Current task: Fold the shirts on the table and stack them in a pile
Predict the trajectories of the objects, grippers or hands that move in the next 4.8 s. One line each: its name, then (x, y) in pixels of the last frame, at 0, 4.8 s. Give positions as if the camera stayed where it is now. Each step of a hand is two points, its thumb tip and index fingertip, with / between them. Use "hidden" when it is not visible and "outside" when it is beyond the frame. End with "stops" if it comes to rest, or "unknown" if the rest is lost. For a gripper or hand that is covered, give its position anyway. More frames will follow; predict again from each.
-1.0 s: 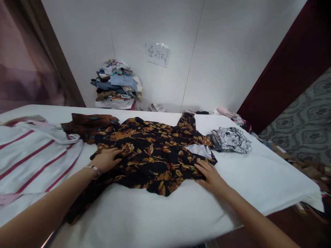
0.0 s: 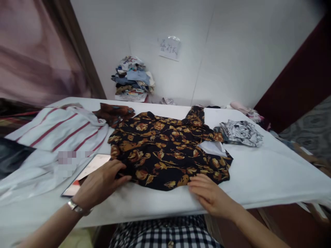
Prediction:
black and gold floral shirt: (163, 149) (173, 153)
left hand: (128, 175)/(125, 169) (133, 148)/(126, 143)
right hand: (199, 196)/(188, 192) (230, 158)/(232, 153)

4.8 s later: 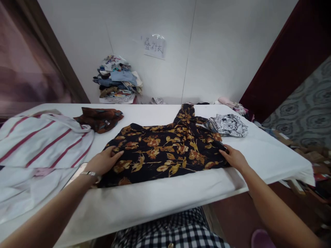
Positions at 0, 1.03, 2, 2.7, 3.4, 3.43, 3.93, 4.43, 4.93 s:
left hand: (123, 152)/(116, 148) (133, 169)/(138, 164) (137, 166)/(139, 157) (169, 145)/(168, 138) (169, 151)/(170, 152) (165, 147)/(166, 148) (126, 148)/(127, 143) unknown
right hand: (220, 150)/(222, 145) (195, 120)/(196, 123) (203, 106)/(200, 99) (184, 168)/(176, 157) (204, 152)/(199, 146) (206, 150)/(201, 144) (204, 163)/(200, 153) (216, 160)/(207, 153) (220, 162)/(213, 153)

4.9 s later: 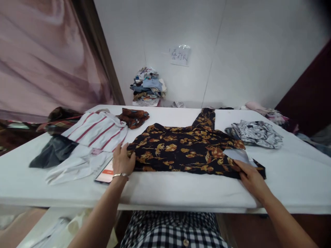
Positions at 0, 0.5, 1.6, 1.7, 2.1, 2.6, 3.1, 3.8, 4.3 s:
black and gold floral shirt: (186, 150) (181, 149) (180, 152) (180, 152) (179, 152) (177, 145) (177, 155) (178, 156) (175, 153)
left hand: (135, 151)/(130, 142) (133, 164)/(144, 156) (161, 137)/(161, 132) (164, 133)/(164, 128) (162, 129)/(163, 130) (157, 123)/(158, 124) (151, 147)/(157, 148) (173, 142)/(174, 142) (201, 156)/(204, 145)
right hand: (242, 172)/(234, 160) (243, 177)/(232, 164) (216, 119)/(215, 120) (212, 119)/(214, 120) (208, 113)/(209, 114) (241, 96)/(237, 94) (249, 147)/(233, 148) (201, 166)/(194, 166) (214, 169)/(201, 166)

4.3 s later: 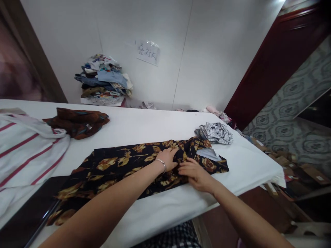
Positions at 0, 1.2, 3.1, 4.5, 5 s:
black and gold floral shirt: (147, 165) (159, 169) (151, 167) (179, 164) (153, 170)
left hand: (176, 163)/(178, 150) (109, 181)/(113, 181) (104, 156)/(96, 159) (142, 156)/(135, 153) (108, 167)/(104, 164)
right hand: (190, 176)/(178, 176) (203, 151)/(196, 147) (165, 164)/(164, 153) (179, 154)/(174, 152) (180, 152)/(176, 151)

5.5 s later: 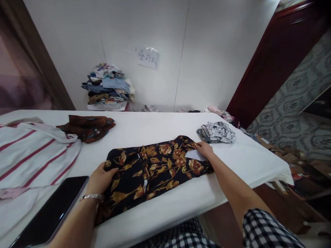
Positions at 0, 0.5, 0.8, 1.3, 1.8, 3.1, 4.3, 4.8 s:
black and gold floral shirt: (158, 169) (156, 171) (157, 170) (157, 170) (160, 169) (182, 163) (177, 163) (174, 129)
left hand: (116, 166)/(112, 165) (117, 166)/(113, 165) (117, 166)/(114, 164) (117, 167)/(115, 164) (117, 169)/(115, 164) (164, 159)/(161, 149) (181, 146)/(180, 139) (162, 118)/(155, 102)
right hand: (197, 145)/(196, 144) (185, 147)/(182, 145) (192, 147)/(187, 147) (172, 146)/(170, 141) (162, 159)/(162, 150) (186, 159)/(184, 152) (189, 171)/(189, 172) (193, 142)/(191, 136)

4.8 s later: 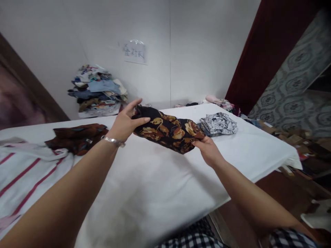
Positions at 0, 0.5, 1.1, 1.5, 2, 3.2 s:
black and gold floral shirt: (168, 130) (164, 174) (163, 170) stops
left hand: (151, 120)/(142, 102) (141, 207)/(130, 180) (142, 170)/(141, 170) (137, 170)/(136, 172) (142, 165)/(140, 171) (160, 201)/(164, 189)
right hand: (191, 142)/(188, 135) (192, 187)/(182, 181) (177, 159)/(173, 149) (178, 157)/(174, 149) (177, 152)/(172, 150) (186, 196)/(184, 197)

